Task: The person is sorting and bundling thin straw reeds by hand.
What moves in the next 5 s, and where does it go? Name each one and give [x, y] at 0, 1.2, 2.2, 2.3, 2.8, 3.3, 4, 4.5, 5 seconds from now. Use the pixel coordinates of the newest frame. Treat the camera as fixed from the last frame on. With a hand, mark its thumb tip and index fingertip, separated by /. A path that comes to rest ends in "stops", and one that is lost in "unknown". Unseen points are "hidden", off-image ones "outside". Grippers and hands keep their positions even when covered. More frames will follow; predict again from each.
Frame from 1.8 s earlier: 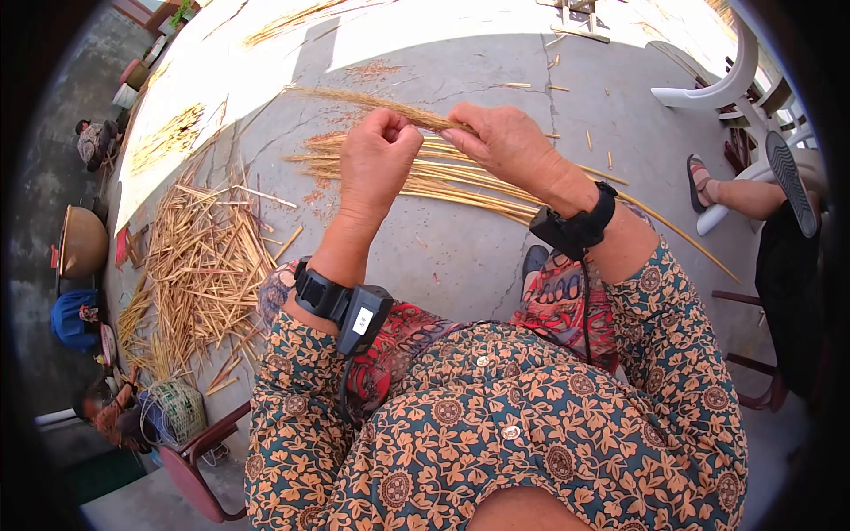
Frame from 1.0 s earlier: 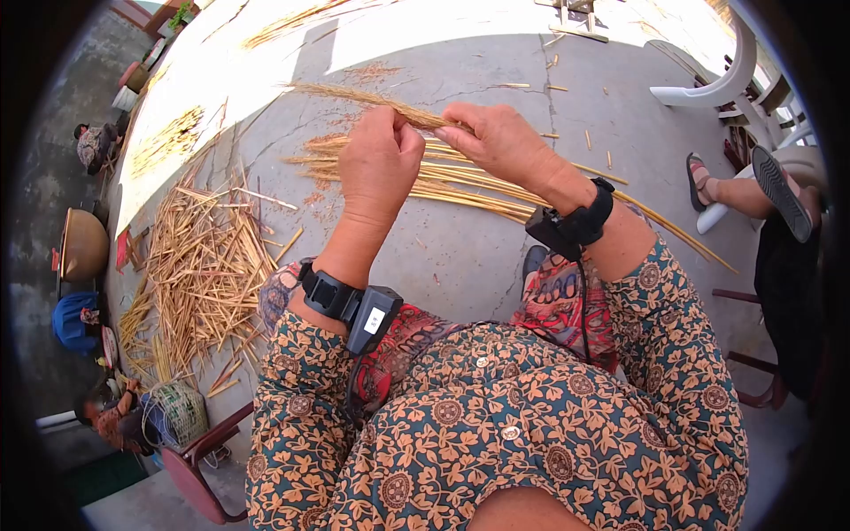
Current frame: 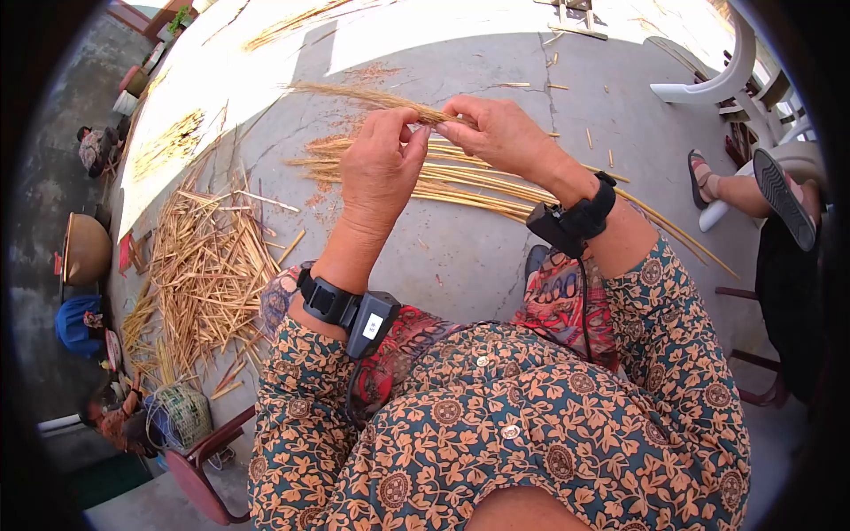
first pair of long golden reeds with seed heads: [442, 118] [441, 118] [451, 140] [449, 138] [443, 117] [442, 119] [444, 111] [442, 113] [451, 112]
left hand: [426, 132]/[415, 119] [414, 128]/[413, 125] [381, 109]/[395, 105] [377, 107]/[391, 103] [390, 112]/[393, 122] [413, 121]/[412, 125] [421, 126]/[420, 127] [415, 130]/[414, 128] [417, 125]/[412, 126]
right hand: [441, 129]/[446, 120] [432, 131]/[430, 132] [444, 152]/[438, 147] [441, 147]/[436, 154] [447, 127]/[448, 123] [448, 128]/[451, 123] [440, 121]/[461, 128] [438, 125]/[461, 130] [445, 121]/[468, 129]

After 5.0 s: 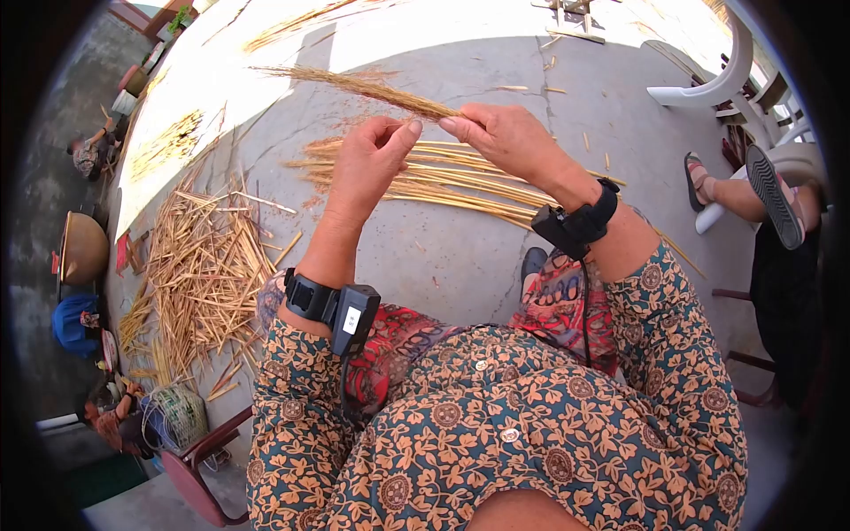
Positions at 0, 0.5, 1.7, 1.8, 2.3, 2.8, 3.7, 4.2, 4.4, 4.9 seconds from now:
first pair of long golden reeds with seed heads: [452, 115] [451, 135] [435, 126] [425, 127] [425, 146] [456, 152] [499, 81] [465, 104] stops
left hand: [417, 128]/[412, 129] [384, 108]/[386, 107] [316, 102]/[323, 95] [291, 109]/[297, 103] [289, 126]/[289, 122] [247, 158]/[255, 156] [287, 186]/[301, 170] [268, 183]/[286, 169] [264, 186]/[280, 171] [262, 186]/[277, 169]
right hand: [446, 124]/[468, 132] [465, 102]/[460, 130] [463, 152]/[462, 145] [475, 151]/[478, 140] [487, 174]/[484, 154] [521, 164]/[518, 153] [544, 101]/[549, 93] [491, 229]/[492, 220] [491, 239]/[490, 232] [489, 227]/[491, 220]

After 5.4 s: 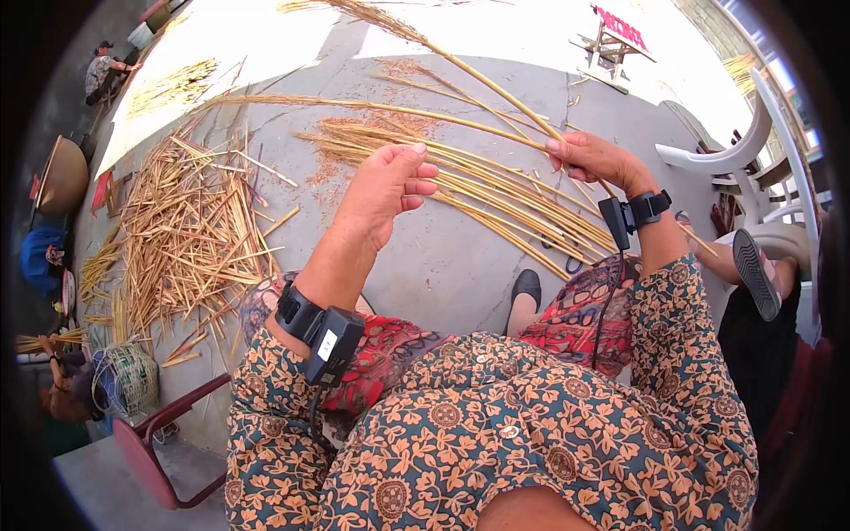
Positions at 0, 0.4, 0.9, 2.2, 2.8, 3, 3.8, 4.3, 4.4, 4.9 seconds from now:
second pair of long golden reeds with seed heads: [511, 117] [492, 153] [521, 164] [512, 140] [516, 154] [519, 140] [525, 148] [527, 148] [531, 149] [549, 155]
left hand: [418, 142]/[421, 151] [433, 110]/[444, 104] [492, 140]/[505, 138] [464, 118]/[461, 110] [485, 135]/[484, 131] [482, 132]/[477, 132] [486, 137]/[494, 118] [476, 134]/[478, 133] [465, 128]/[465, 128] [357, 112]/[353, 104]
right hand: [547, 141]/[564, 169] [542, 191]/[556, 223] [534, 167]/[528, 204] [515, 146]/[515, 165] [512, 162]/[510, 183] [511, 154]/[511, 147] [514, 154]/[509, 164] [523, 156]/[520, 161] [527, 158]/[527, 163] [549, 164]/[548, 171]

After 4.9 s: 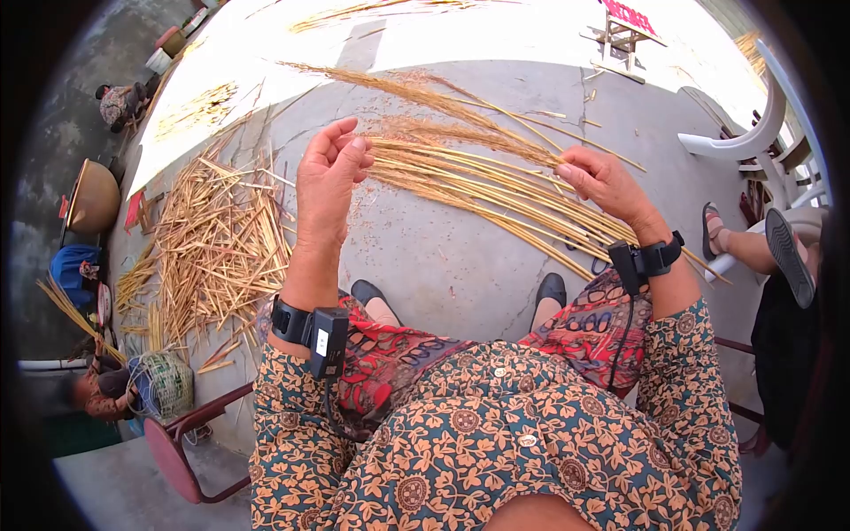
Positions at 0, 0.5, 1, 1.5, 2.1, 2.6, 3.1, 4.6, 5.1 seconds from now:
second pair of long golden reeds with seed heads: [552, 161] [548, 165] [548, 165] [548, 165] [536, 164] [536, 163] [531, 161] [518, 154] [516, 155]
left hand: [359, 134]/[356, 125] [363, 142]/[363, 136] [366, 149]/[367, 143] [358, 153]/[355, 156] [431, 146]/[436, 161] [434, 160]/[433, 164] [419, 156]/[418, 157] [449, 156]/[451, 160] [433, 147]/[432, 152]
right hand: [560, 168]/[561, 176] [557, 172]/[557, 176] [555, 173]/[557, 177] [556, 172]/[559, 180] [542, 171]/[544, 172] [542, 168]/[546, 172] [535, 168]/[537, 172] [523, 163]/[532, 172] [520, 163]/[526, 171]

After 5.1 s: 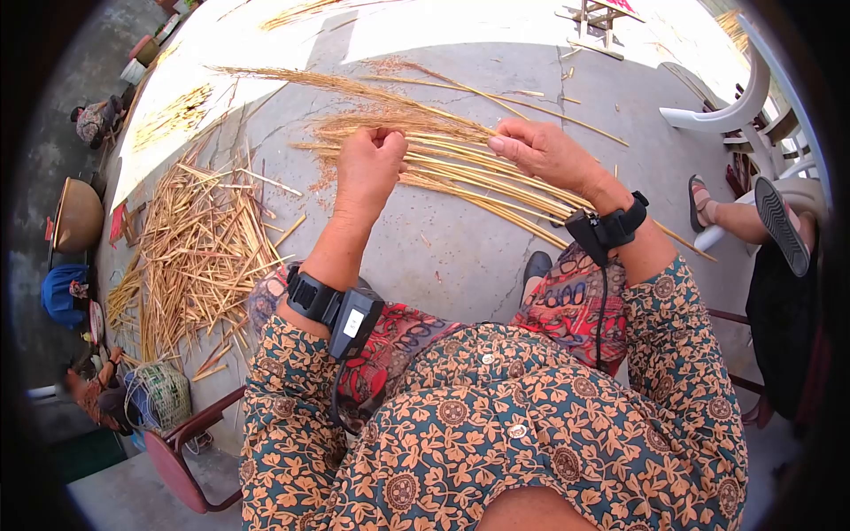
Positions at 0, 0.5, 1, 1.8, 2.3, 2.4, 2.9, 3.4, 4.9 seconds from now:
second pair of long golden reeds with seed heads: [487, 135] [471, 137] [460, 127] [466, 131] [455, 118] [456, 115] [455, 114] [454, 119] [454, 128]
left hand: [403, 133]/[403, 138] [420, 123]/[428, 126] [438, 128]/[435, 118] [430, 115]/[423, 120] [407, 99]/[413, 116] [414, 103]/[417, 117] [433, 119]/[426, 121] [434, 122]/[431, 125] [418, 113]/[429, 113]
right hand: [491, 143]/[499, 150] [470, 141]/[471, 146] [462, 125]/[460, 141] [453, 150]/[442, 105] [467, 122]/[457, 134] [469, 116]/[457, 125] [467, 117]/[458, 118] [464, 127]/[462, 118] [462, 136]/[459, 121]

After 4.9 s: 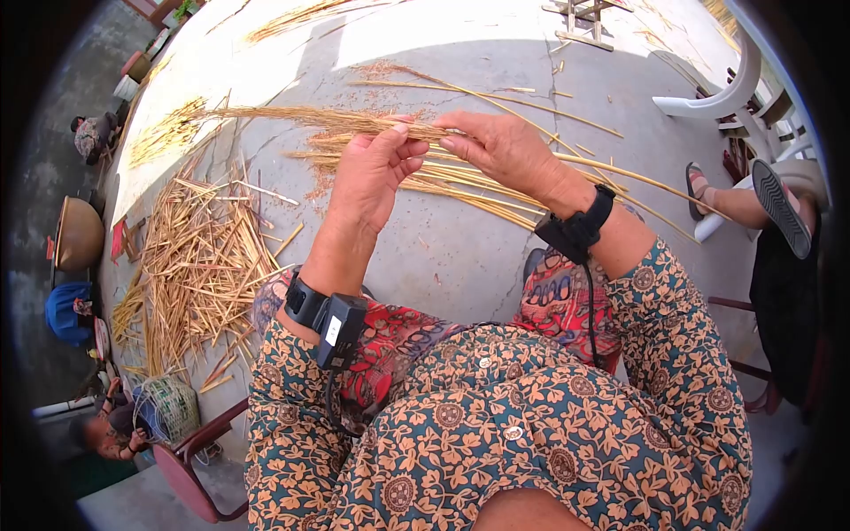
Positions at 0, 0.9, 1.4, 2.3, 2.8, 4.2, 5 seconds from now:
second pair of long golden reeds with seed heads: [438, 134] [444, 126] [442, 135] [447, 138] [450, 148] [479, 139] [477, 136]
left hand: [400, 121]/[412, 120] [427, 133]/[430, 140] [429, 144]/[430, 153] [409, 128]/[421, 121] [434, 141]/[444, 125] [351, 127]/[353, 126] [365, 117]/[356, 100]
right hand: [446, 142]/[443, 126] [453, 137]/[456, 124] [456, 144]/[458, 130] [452, 151]/[451, 128] [459, 147]/[469, 170] [485, 145]/[490, 140] [482, 139]/[495, 156]

